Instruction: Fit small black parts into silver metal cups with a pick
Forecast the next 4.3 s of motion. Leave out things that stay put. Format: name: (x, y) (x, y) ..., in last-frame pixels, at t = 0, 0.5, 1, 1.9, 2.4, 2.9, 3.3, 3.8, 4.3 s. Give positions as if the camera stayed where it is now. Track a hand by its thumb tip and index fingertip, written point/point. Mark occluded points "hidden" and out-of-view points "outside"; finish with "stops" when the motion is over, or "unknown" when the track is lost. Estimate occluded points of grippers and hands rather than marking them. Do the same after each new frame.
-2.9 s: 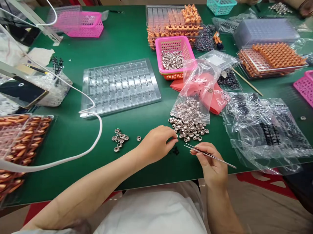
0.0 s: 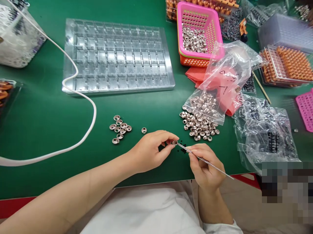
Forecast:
metal tweezers: (204, 161) (202, 162) (200, 163) (200, 167) (195, 174) (190, 181) (192, 184) stops
silver metal cup: (175, 142) (175, 143) (174, 143) (175, 142) (179, 151) (180, 157) (181, 161) stops
left hand: (172, 144)/(179, 142) (173, 144)/(179, 142) (172, 145)/(178, 143) (173, 144)/(178, 142) (177, 152)/(182, 151) (179, 158)/(185, 158) (179, 161)/(186, 162) stops

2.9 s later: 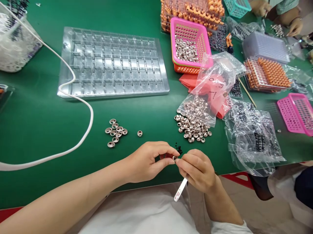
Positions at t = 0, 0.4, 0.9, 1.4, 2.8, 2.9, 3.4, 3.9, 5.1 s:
metal tweezers: (185, 181) (186, 184) (187, 185) (186, 185) (190, 183) (188, 183) (186, 183) (186, 185) (233, 172)
silver metal cup: (175, 158) (175, 162) (176, 162) (176, 163) (177, 160) (176, 161) (176, 162) (175, 164) (128, 139)
left hand: (174, 159)/(180, 158) (174, 162)/(181, 162) (175, 163)/(181, 163) (174, 163)/(181, 163) (175, 162)/(180, 161) (175, 162)/(180, 161) (175, 163)/(181, 163) (175, 163)/(181, 163) (174, 141)/(172, 135)
right hand: (180, 164)/(175, 163) (183, 170)/(175, 166) (184, 171)/(174, 167) (184, 173)/(175, 167) (185, 168)/(180, 164) (185, 171)/(178, 166) (185, 174)/(175, 167) (183, 172)/(174, 169) (219, 158)/(214, 157)

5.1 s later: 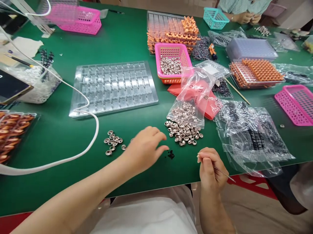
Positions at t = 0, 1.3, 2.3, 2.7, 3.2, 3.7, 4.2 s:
metal tweezers: (219, 171) (193, 159) (197, 163) stops
left hand: (165, 145)/(163, 140) (159, 151)/(161, 147) (160, 151)/(161, 149) stops
right hand: (206, 157)/(200, 157) (183, 158)/(180, 153) (185, 162)/(186, 159) stops

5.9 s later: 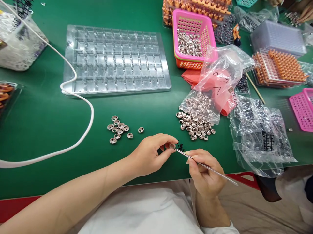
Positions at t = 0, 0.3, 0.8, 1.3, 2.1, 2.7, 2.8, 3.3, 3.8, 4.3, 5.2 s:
metal tweezers: (206, 166) (207, 167) (201, 168) (198, 170) (198, 179) (196, 180) (194, 179) (189, 179) (191, 178) (191, 178) (192, 186)
silver metal cup: (172, 146) (172, 147) (171, 148) (170, 148) (170, 148) (172, 157) (173, 160) (176, 162) (178, 161) (178, 162) (179, 165)
left hand: (172, 148)/(178, 144) (175, 150)/(176, 146) (177, 153)/(168, 149) (173, 150)/(166, 148) (174, 151)/(167, 149) (182, 174)/(169, 157) (182, 177)/(169, 159) (181, 178)/(178, 162) (178, 165)/(181, 163) (177, 163)/(180, 163) (178, 165)/(182, 165)
right hand: (190, 160)/(194, 160) (190, 161)/(195, 159) (184, 162)/(188, 160) (182, 162)/(184, 161) (183, 167)/(183, 165) (184, 166)/(179, 163) (182, 167)/(177, 164) (180, 171)/(177, 168) (182, 168)/(178, 168) (185, 171)/(178, 167) (188, 177)/(179, 171)

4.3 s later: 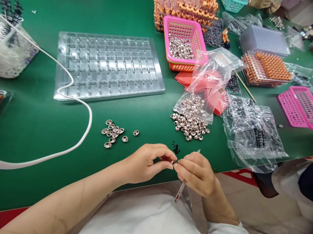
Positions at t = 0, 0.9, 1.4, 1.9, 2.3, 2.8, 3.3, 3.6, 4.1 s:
metal tweezers: (186, 178) (188, 185) (188, 183) (188, 182) (188, 180) (189, 178) (186, 175) (187, 174) (194, 179)
left hand: (172, 164)/(176, 164) (173, 165)/(177, 166) (174, 164)/(177, 164) (172, 163)/(177, 162) (173, 163)/(176, 161) (172, 159)/(175, 157) (172, 160)/(176, 159) stops
right hand: (180, 172)/(174, 168) (184, 177)/(174, 172) (184, 176)/(175, 169) (184, 174)/(173, 168) (184, 172)/(176, 166) (183, 166)/(176, 162) (182, 169)/(173, 162) (182, 168)/(174, 163) (184, 167)/(178, 164)

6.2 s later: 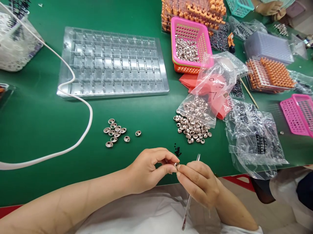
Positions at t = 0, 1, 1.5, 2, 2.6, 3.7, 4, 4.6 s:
metal tweezers: (191, 192) (213, 191) (210, 184) (229, 180) (238, 176) (205, 159) (205, 159) (202, 162)
silver metal cup: (176, 165) (177, 164) (166, 151) (133, 141) stops
silver metal cup: hidden hidden hidden hidden (188, 138) hidden hidden (168, 141)
left hand: (175, 166)/(178, 166) (177, 169)/(178, 165) (165, 153)/(167, 153) (152, 143)/(149, 139) (187, 143)/(184, 145) (169, 145)/(172, 142) (169, 144)/(171, 141) (169, 145)/(172, 138)
right hand: (185, 184)/(178, 180) (192, 169)/(197, 170) (192, 167)/(197, 167) (209, 164)/(214, 163) (229, 167)/(217, 160) (196, 156)/(192, 150) (197, 157)/(193, 147) (190, 158)/(190, 155)

